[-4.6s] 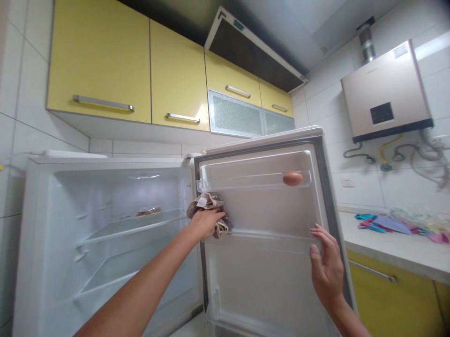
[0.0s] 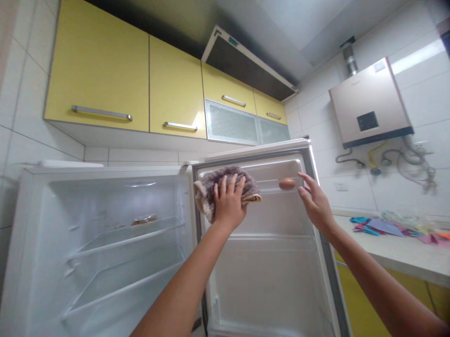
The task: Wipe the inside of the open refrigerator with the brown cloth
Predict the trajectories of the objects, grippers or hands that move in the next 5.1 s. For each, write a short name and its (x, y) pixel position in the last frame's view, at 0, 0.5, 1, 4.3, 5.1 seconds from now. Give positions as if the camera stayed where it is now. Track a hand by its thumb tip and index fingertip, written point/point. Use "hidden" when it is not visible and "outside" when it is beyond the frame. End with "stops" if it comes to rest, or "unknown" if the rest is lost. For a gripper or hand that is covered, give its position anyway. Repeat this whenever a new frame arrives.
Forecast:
brown patterned cloth: (226, 190) (250, 181) hidden (214, 194) (232, 184)
left hand: (243, 203)/(244, 179) (264, 189)/(262, 181) unknown
right hand: (299, 189)/(298, 175) (298, 191)/(298, 175) (298, 191)/(299, 174) (298, 188)/(298, 175) (237, 166)/(238, 171)

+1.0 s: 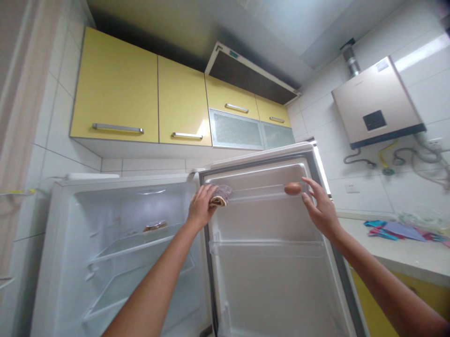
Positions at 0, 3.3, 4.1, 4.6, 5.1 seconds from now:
brown patterned cloth: hidden (221, 200) (238, 190) (230, 194) (223, 195)
right hand: (303, 195)/(303, 179) (302, 193)/(302, 179) (241, 173)/(243, 177) (236, 206)/(231, 190) (231, 199)/(227, 192)

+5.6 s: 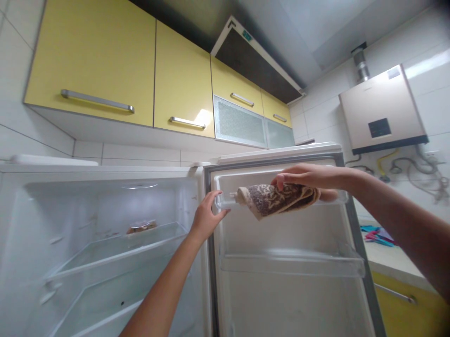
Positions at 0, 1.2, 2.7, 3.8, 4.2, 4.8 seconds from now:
brown patterned cloth: (277, 198) (267, 193) (300, 182) (239, 191) (266, 191) (291, 188)
right hand: (276, 187)/(276, 187) (269, 191)/(267, 195) (305, 174)/(302, 175) (238, 188)/(238, 183) (266, 193)/(262, 190) (300, 189)/(291, 188)

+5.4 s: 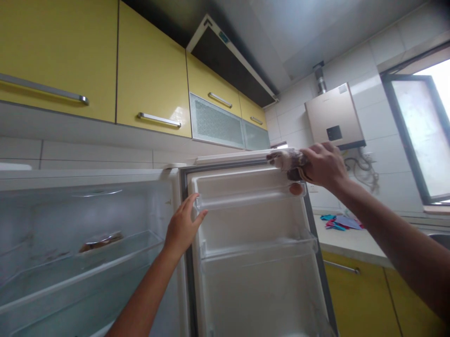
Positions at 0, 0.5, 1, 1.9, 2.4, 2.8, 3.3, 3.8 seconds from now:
brown patterned cloth: (291, 163) (311, 202) (218, 215) (245, 209) (263, 205) (231, 207) (304, 202) hidden
left hand: (205, 209)/(199, 195) (205, 210)/(200, 195) (197, 202)/(200, 196) (203, 207)/(201, 195) stops
right hand: (303, 166)/(301, 156) (295, 200)/(297, 191) (207, 205)/(201, 209) unknown

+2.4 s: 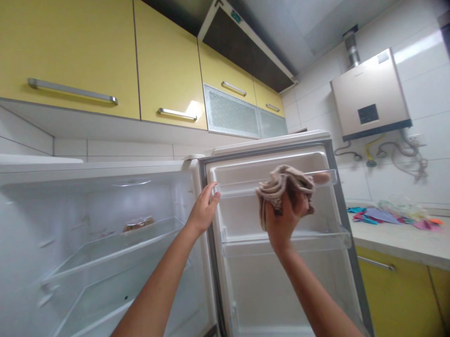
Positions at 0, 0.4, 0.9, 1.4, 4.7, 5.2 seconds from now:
brown patterned cloth: (284, 192) (250, 194) (331, 189) hidden outside outside
left hand: (219, 192)/(218, 183) (221, 193)/(220, 184) (223, 195)/(219, 183) (222, 192)/(221, 184) outside outside
right hand: (268, 201)/(278, 189) (242, 212)/(235, 199) (319, 189)/(336, 178) unknown

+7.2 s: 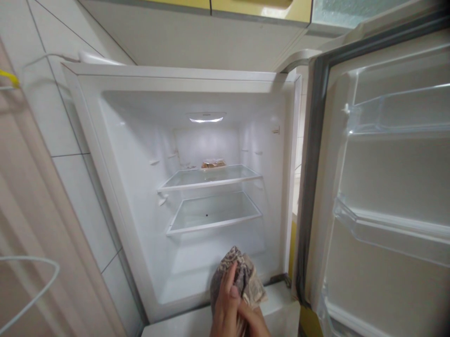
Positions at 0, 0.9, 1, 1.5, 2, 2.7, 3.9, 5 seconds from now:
brown patterned cloth: (237, 281) (186, 258) (205, 272) (205, 276) (204, 261) (243, 253) (193, 263) (245, 255)
left hand: (230, 290)/(233, 269) (198, 271)/(189, 252) (223, 286)/(215, 260) (218, 277)/(210, 262) (220, 259)/(216, 248) (258, 253)/(251, 243) (203, 263)/(203, 251) (263, 262)/(260, 249)
right hand: (242, 293)/(233, 276) (233, 255)/(229, 250) (243, 255)/(241, 250) (259, 274)/(257, 261) (260, 277)/(258, 263) (268, 282)/(264, 256) (260, 281)/(255, 267) (262, 278)/(263, 259)

